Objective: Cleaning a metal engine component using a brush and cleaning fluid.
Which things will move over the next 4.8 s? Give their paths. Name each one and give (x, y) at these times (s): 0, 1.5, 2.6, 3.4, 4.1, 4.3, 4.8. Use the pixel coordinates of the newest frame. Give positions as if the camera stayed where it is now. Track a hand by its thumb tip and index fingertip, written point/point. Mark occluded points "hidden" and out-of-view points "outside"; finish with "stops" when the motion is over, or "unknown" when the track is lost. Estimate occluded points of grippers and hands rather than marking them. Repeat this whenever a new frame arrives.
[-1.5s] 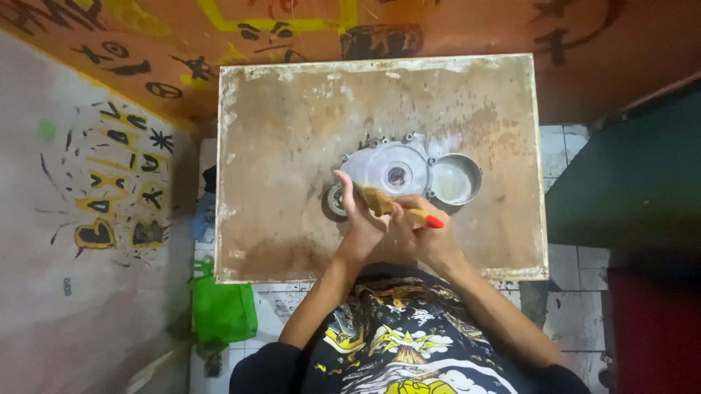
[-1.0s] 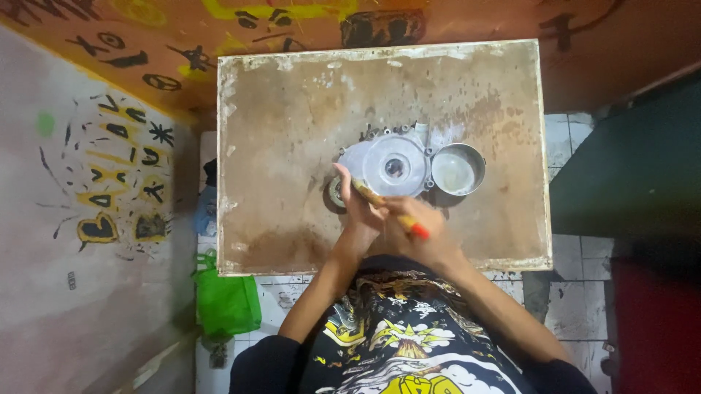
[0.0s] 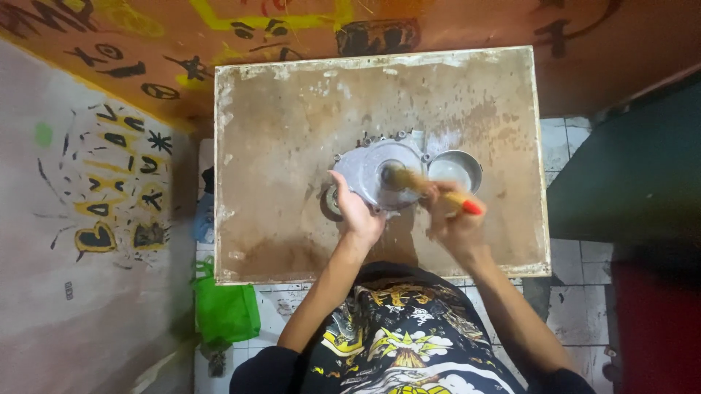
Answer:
wooden brush with red tip: (434, 190) (398, 219) (432, 175) (422, 179) (429, 180) (416, 192) (413, 188)
left hand: (328, 171)/(366, 151) (330, 164)/(377, 154) (360, 170)/(384, 155) (389, 178)/(385, 170) (388, 184)/(382, 168) (384, 187)/(385, 173) (383, 176)/(379, 165)
right hand: (431, 193)/(428, 188) (394, 227)/(397, 217) (427, 173)/(428, 168) (425, 185)/(414, 192) (428, 183)/(415, 187) (410, 197)/(413, 191) (417, 194)/(416, 185)

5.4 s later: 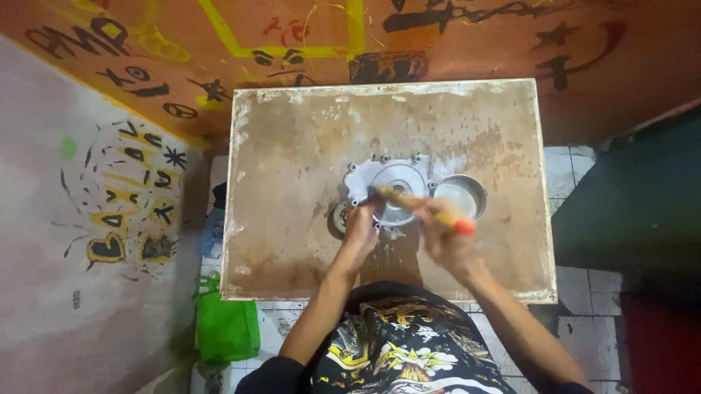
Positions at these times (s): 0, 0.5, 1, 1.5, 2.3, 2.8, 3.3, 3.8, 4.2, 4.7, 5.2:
silver metal engine cover: (388, 193) (384, 187) (379, 182) (384, 179) (379, 180) (382, 180) (379, 181) (381, 189) stops
wooden brush with red tip: (423, 209) (421, 212) (455, 188) (426, 220) (431, 240) (412, 250) (426, 225) (444, 205) (434, 218) (446, 197) (431, 194)
left hand: (373, 196)/(387, 191) (360, 182)/(369, 182) (353, 180)/(373, 169) (360, 181)/(389, 180) (357, 183)/(376, 180) (359, 182)/(387, 188) (361, 183)/(378, 179) (372, 189)/(386, 188) (384, 200)/(385, 192) (384, 203)/(380, 189) (377, 197)/(379, 186)
right hand: (433, 210)/(429, 211) (421, 208)/(417, 208) (453, 188)/(451, 187) (423, 221)/(422, 215) (426, 241)/(429, 235) (410, 257)/(410, 249) (423, 228)/(425, 221) (436, 201)/(437, 198) (427, 220)/(429, 215) (451, 200)/(445, 195) (433, 194)/(430, 193)

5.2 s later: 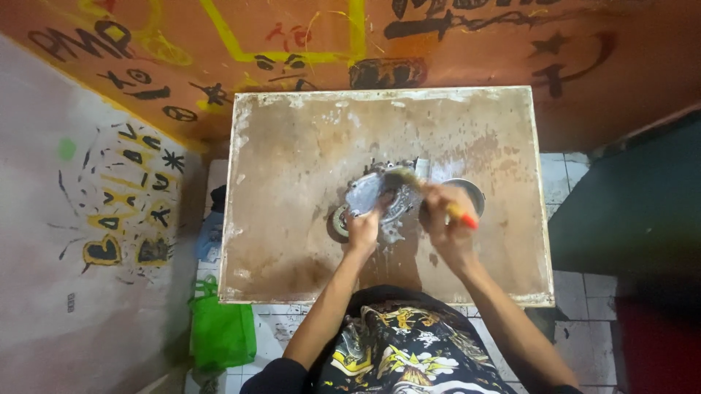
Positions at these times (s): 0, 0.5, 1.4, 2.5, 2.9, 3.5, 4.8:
silver metal engine cover: (379, 195) (376, 205) (387, 185) (393, 197) (398, 189) (385, 188) (400, 195)
wooden brush with red tip: (433, 197) (425, 204) (413, 223) (433, 191) (443, 196) (461, 200) (423, 212)
left hand: (379, 200)/(380, 189) (371, 203)/(380, 198) (359, 190)/(388, 185) (394, 209)/(411, 210) (370, 190)/(363, 168) (378, 198)/(377, 180) (368, 191)/(397, 196)
right hand: (434, 197)/(432, 196) (421, 206)/(419, 200) (411, 224)/(410, 223) (419, 187)/(417, 206) (430, 188)/(423, 198) (461, 188)/(461, 174) (421, 205)/(425, 197)

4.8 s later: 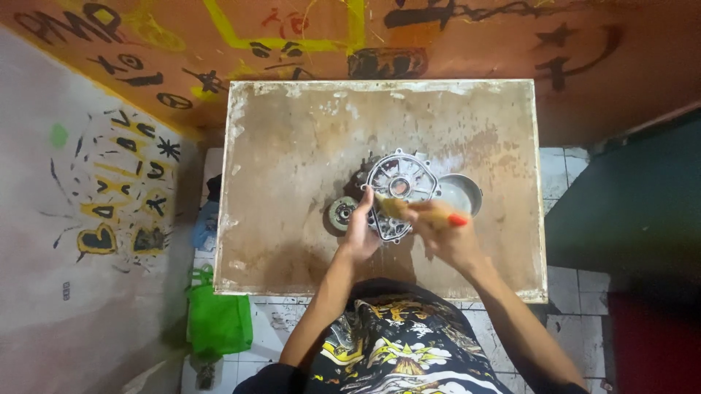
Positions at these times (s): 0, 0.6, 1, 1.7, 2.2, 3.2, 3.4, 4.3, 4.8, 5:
silver metal engine cover: (399, 194) (396, 197) (396, 195) (398, 198) (402, 198) (399, 199) (399, 197) (389, 197) (385, 203) (384, 204)
wooden brush with red tip: (422, 213) (440, 193) (420, 211) (412, 211) (419, 216) (435, 185) (421, 206) (412, 208) (399, 226) (409, 217)
left hand: (365, 189)/(395, 195) (368, 189)/(395, 187) (364, 186)/(396, 192) (367, 192)/(395, 195) (372, 192)/(397, 194) (370, 189)/(400, 187) (370, 189)/(401, 193) (363, 190)/(388, 191) (358, 204)/(379, 212) (358, 201)/(383, 198)
right hand: (419, 206)/(423, 198) (427, 196)/(427, 195) (413, 224)/(411, 207) (412, 220)/(404, 201) (417, 223)/(406, 212) (421, 193)/(419, 184) (420, 204)/(417, 198) (411, 212)/(407, 199) (406, 233)/(392, 221) (411, 226)/(397, 214)

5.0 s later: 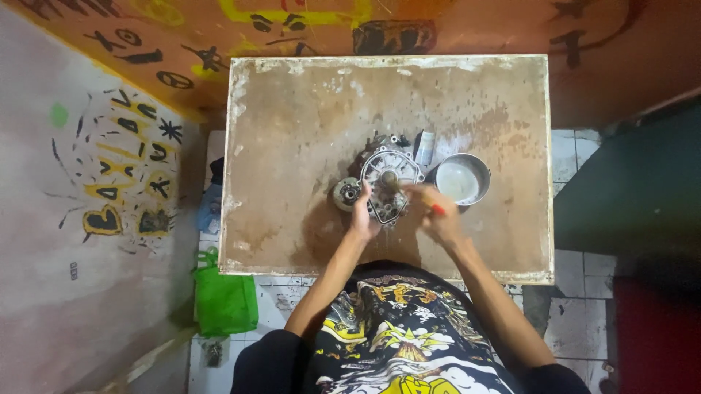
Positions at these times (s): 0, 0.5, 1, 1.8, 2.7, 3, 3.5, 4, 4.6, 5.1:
silver metal engine cover: (389, 184) (385, 180) (384, 180) (388, 177) (387, 178) (381, 171) (384, 171) (395, 181) stops
wooden brush with red tip: (415, 196) (423, 189) (439, 175) (420, 200) (410, 202) (398, 214) (407, 213) (416, 180) (411, 182) (399, 201)
left hand: (362, 181)/(388, 178) (359, 177)/(387, 174) (359, 176)/(383, 170) (361, 173)/(388, 174) (359, 178)/(388, 187) (355, 173)/(387, 174) (355, 171)/(385, 168) (375, 181)/(390, 177) (393, 198)/(396, 179) (393, 214)/(395, 191)
right hand: (416, 205)/(402, 193) (422, 197)/(411, 185) (427, 183)/(424, 174) (423, 213)/(411, 203) (412, 215)/(400, 201) (404, 224)/(392, 213) (421, 218)/(403, 210) (416, 185)/(409, 175) (410, 190)/(404, 179) (406, 207)/(398, 196)

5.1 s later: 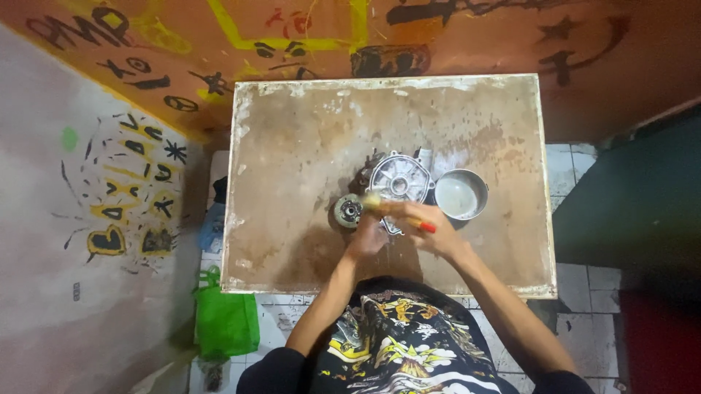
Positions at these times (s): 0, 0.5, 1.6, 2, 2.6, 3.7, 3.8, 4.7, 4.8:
silver metal engine cover: (399, 192) (396, 192) (399, 191) (398, 191) (386, 183) (394, 182) stops
wooden brush with red tip: (399, 214) (410, 206) (415, 193) (411, 199) (417, 214) (441, 181) (430, 194) (427, 188) (420, 195)
left hand: (393, 227)/(394, 205) (398, 216)/(396, 210) (393, 210)/(393, 187) (379, 204)/(387, 191) (360, 185)/(390, 195) (372, 178)/(396, 174) (372, 178)/(396, 179) stops
right hand: (406, 220)/(398, 209) (412, 211)/(403, 202) (417, 207)/(410, 194) (413, 207)/(407, 196) (419, 222)/(408, 213) (429, 198)/(431, 181) (429, 210)/(422, 189) (424, 199)/(418, 191) (422, 206)/(414, 193)

